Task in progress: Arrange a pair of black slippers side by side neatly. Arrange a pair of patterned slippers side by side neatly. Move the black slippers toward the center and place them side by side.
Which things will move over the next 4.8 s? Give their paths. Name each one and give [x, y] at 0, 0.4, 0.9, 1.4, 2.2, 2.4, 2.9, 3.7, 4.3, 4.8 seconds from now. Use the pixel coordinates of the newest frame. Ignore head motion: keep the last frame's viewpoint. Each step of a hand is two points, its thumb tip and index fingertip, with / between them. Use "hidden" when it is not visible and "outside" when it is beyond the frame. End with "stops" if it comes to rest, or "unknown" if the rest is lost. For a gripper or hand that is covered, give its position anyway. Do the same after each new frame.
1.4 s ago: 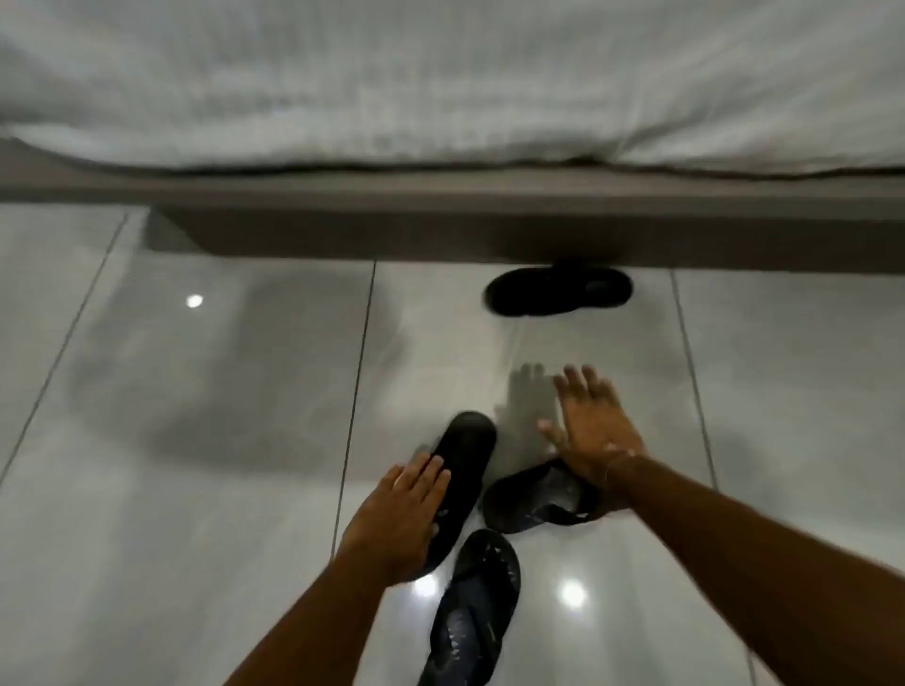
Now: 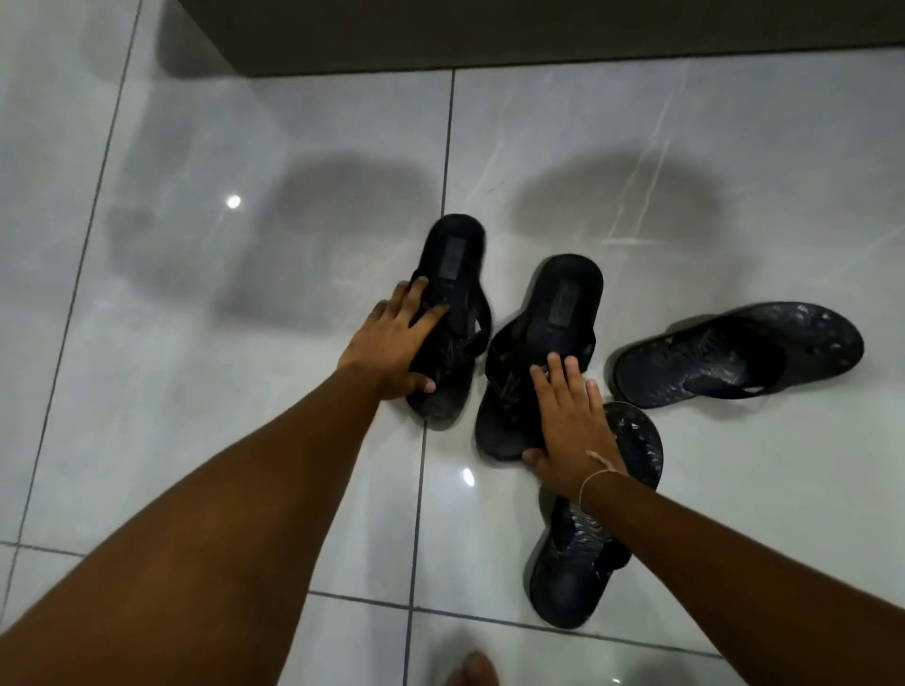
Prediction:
plain black slipper: [447, 320] [413, 370] [405, 367] [405, 367] [405, 367] [405, 367] [405, 367] [405, 367] [361, 396] [297, 412]
plain black slipper: [540, 356] [502, 358] [496, 355] [496, 355] [496, 355] [496, 355] [496, 355] [496, 355] [443, 390] [372, 409]
patterned black slipper: [594, 518] [594, 518] [607, 509] [717, 456] [790, 443] [813, 446] outside outside stops
patterned black slipper: [735, 355] [735, 355] [767, 356] [904, 348] outside outside outside outside stops
left hand: [430, 389]/[443, 301] [411, 445]/[416, 352] [608, 561]/[638, 481] [679, 456]/[775, 402] [728, 480]/[768, 377] [755, 486]/[795, 387] outside [600, 437]/[596, 344] [340, 461]/[364, 364] [285, 476]/[305, 380]
right hand: [525, 446]/[539, 361] [507, 446]/[503, 361] [781, 387]/[749, 351] [874, 379]/[869, 346] [890, 519]/[901, 417] [880, 523]/[880, 427] outside [761, 445]/[774, 371] [462, 463]/[457, 365] [391, 475]/[386, 382]

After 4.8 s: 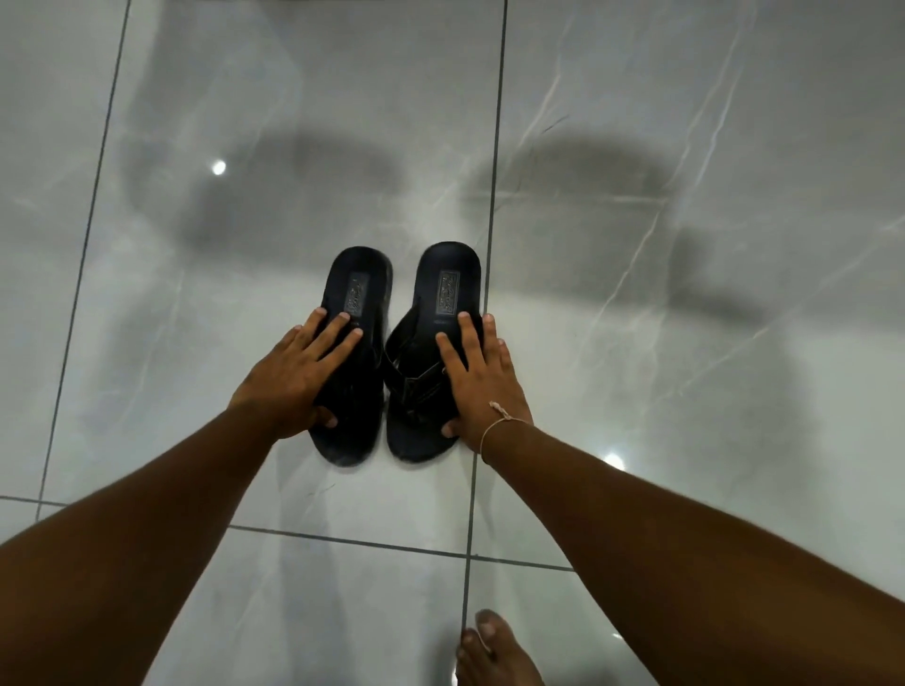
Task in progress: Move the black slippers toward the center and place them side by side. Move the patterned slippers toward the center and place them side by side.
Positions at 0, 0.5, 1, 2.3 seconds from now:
plain black slipper: [351, 356] [357, 360] [433, 346] hidden
plain black slipper: [433, 352] [443, 355] [523, 346] hidden
left hand: [334, 425]/[355, 324] [346, 429]/[364, 330] [734, 449]/[721, 327] outside
right hand: [446, 424]/[444, 326] [455, 428]/[453, 326] outside outside

